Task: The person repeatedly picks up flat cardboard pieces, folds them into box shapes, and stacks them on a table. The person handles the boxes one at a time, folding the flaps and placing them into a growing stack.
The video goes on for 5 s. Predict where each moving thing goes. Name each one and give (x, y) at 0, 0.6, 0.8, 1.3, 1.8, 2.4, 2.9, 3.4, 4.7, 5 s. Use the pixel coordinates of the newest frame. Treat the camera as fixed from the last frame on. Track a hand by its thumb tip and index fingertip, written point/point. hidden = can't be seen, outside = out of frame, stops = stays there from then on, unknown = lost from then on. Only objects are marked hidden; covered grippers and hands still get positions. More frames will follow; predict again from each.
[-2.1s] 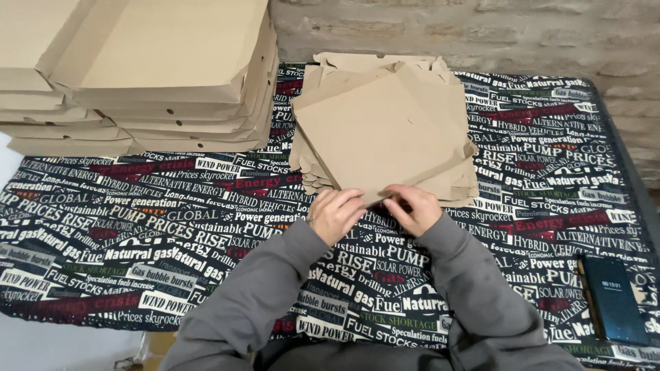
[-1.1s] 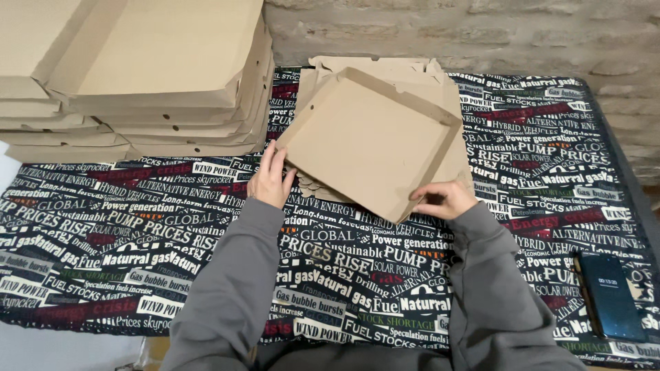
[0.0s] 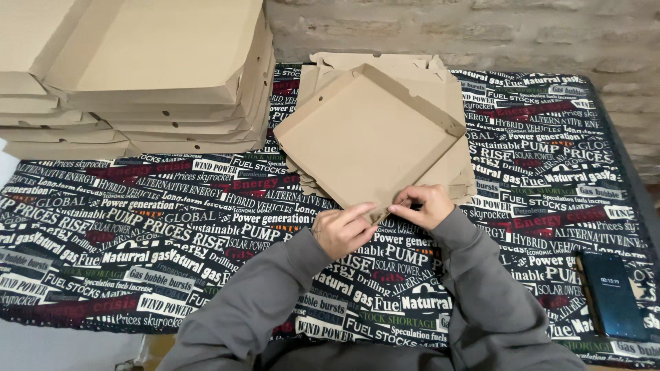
folded cardboard box base: (368, 140) (366, 144) (370, 149) (371, 152) (376, 152) (369, 151) stops
left hand: (376, 225)/(366, 227) (367, 225)/(356, 225) (368, 234)/(355, 236) stops
right hand: (389, 208)/(395, 204) (414, 179)/(415, 165) (458, 163)/(476, 149) (465, 170)/(468, 166) (482, 160)/(483, 157) (455, 168)/(462, 163) (466, 164)/(471, 164) (485, 157)/(487, 157) (464, 162)/(462, 156) (461, 160)/(462, 158)

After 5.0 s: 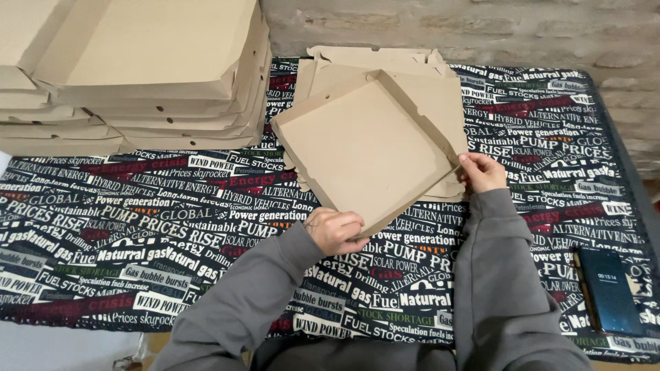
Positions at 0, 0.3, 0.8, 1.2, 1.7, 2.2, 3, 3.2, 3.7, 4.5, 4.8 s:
folded cardboard box base: (367, 150) (379, 143) (376, 136) (374, 140) (388, 198) (388, 198) (388, 198) hidden hidden hidden hidden
folded cardboard box lid: (155, 41) (155, 41) (155, 41) (153, 37) (222, 20) (448, 77) (391, 125) (386, 131) (386, 127) (380, 120) (368, 125)
left hand: (366, 238)/(352, 235) (347, 210)/(329, 210) (320, 185)/(303, 178) (249, 94)/(221, 54) (264, 85)/(234, 75) (311, 152)/(301, 124) (321, 166)/(298, 167) (322, 174)/(304, 182) (323, 177)/(301, 170) (308, 167)/(294, 163) (283, 160)/(271, 136)
right hand: (459, 157)/(460, 155) (471, 149)/(463, 156) (445, 167)/(448, 165) (462, 161)/(462, 160) (472, 157)/(471, 154) (496, 171)/(494, 146) (444, 173)/(452, 184) (442, 173)/(448, 185) (446, 173)/(453, 182) (446, 175)/(444, 172) (433, 188)/(430, 174)

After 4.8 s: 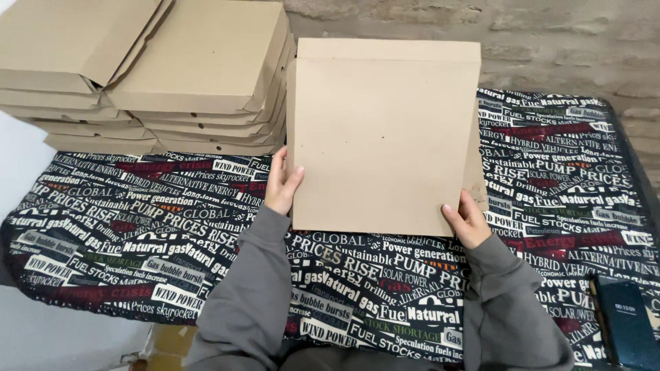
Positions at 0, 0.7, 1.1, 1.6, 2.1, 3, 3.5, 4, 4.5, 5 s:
folded cardboard box lid: (384, 138) (347, 197) (345, 204) (343, 209) (350, 213) (400, 146) (378, 146) (282, 107) (195, 76) (200, 81)
left hand: (301, 166)/(291, 144) (260, 158)/(255, 141) (255, 155)/(259, 149) (253, 161)/(250, 139) (242, 149)/(267, 160) (335, 199)/(320, 152) (289, 170)/(282, 136) (160, 145)/(172, 116) (81, 108)/(64, 114) (187, 147)/(185, 127)
right hand: (446, 204)/(443, 189) (423, 213)/(418, 201) (423, 214)/(416, 205) (419, 219)/(414, 201) (423, 217)/(423, 190) (462, 189)/(474, 173) (490, 169)/(502, 151) (396, 50)/(390, 36) (278, 21)/(285, 15) (298, 17)/(298, 17)

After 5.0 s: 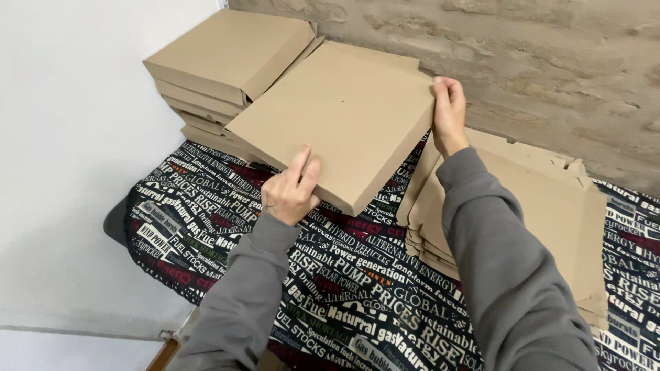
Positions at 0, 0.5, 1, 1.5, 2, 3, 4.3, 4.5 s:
folded cardboard box lid: (336, 120) (324, 99) (326, 103) (328, 107) (333, 92) (353, 79) (336, 75) (337, 74)
left hand: (310, 176)/(316, 159) (308, 139)/(279, 122) (326, 168)/(297, 139) (328, 167)/(307, 147) (322, 142)/(337, 129) (366, 146)/(357, 110) (367, 153)/(360, 115) (372, 152)/(364, 113)
right hand: (440, 80)/(438, 79) (434, 95)/(424, 67) (432, 83)/(422, 67) (430, 73)/(423, 81) (431, 86)/(441, 80) (527, 209)/(521, 194) (418, 57)/(424, 50) (424, 53)/(420, 54)

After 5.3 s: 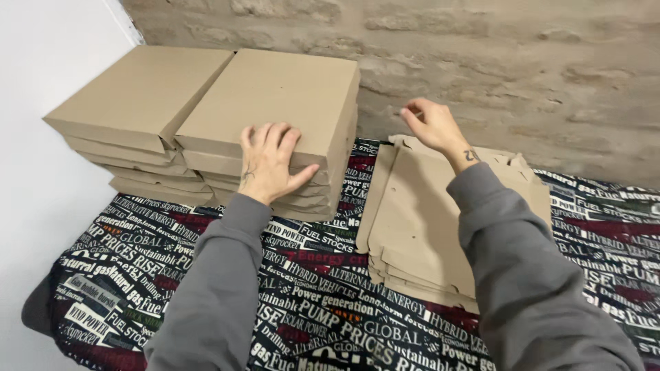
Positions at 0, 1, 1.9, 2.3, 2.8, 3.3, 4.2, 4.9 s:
cardboard box blank with holes: (438, 218) (471, 239) (468, 244) (464, 245) (444, 240) (457, 235) stops
left hand: (317, 167)/(298, 134) (385, 269)/(384, 267) (404, 296)/(405, 282) (379, 270)/(383, 261) (360, 261)/(356, 252) (363, 286)/(366, 270) (368, 272)/(366, 271) (392, 287)/(391, 268)
right hand: (402, 111)/(405, 108) (448, 295)/(446, 287) (438, 301)/(441, 297) (454, 301)/(451, 303) (534, 280)/(547, 261) (474, 294)/(470, 285) (473, 297)/(469, 287) (469, 301)/(460, 293)

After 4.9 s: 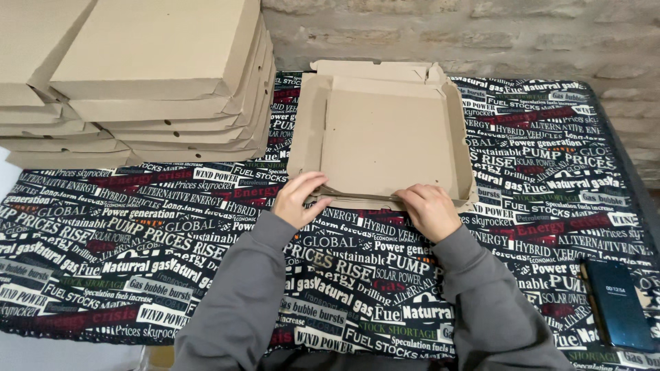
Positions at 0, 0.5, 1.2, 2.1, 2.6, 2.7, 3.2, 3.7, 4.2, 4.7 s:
cardboard box blank with holes: (386, 140) (371, 221) (374, 223) (369, 227) (370, 227) (370, 226) (371, 220) (367, 203) (397, 164) (397, 157)
left hand: (332, 197)/(328, 180) (290, 173)/(287, 163) (303, 177)/(299, 167) (301, 178)/(300, 169) (301, 177)/(300, 168) (300, 175)/(300, 166) (295, 171)/(294, 165) (273, 163)/(284, 165) (315, 190)/(314, 163) (305, 181)/(302, 151)
right hand: (405, 200)/(397, 195) (404, 275)/(382, 256) (452, 163)/(453, 161) (454, 153)/(447, 154) (457, 149)/(443, 149) (464, 149)/(443, 151) (474, 143)/(443, 150) (433, 166)/(440, 152) (479, 142)/(487, 145) (513, 150)/(475, 141)

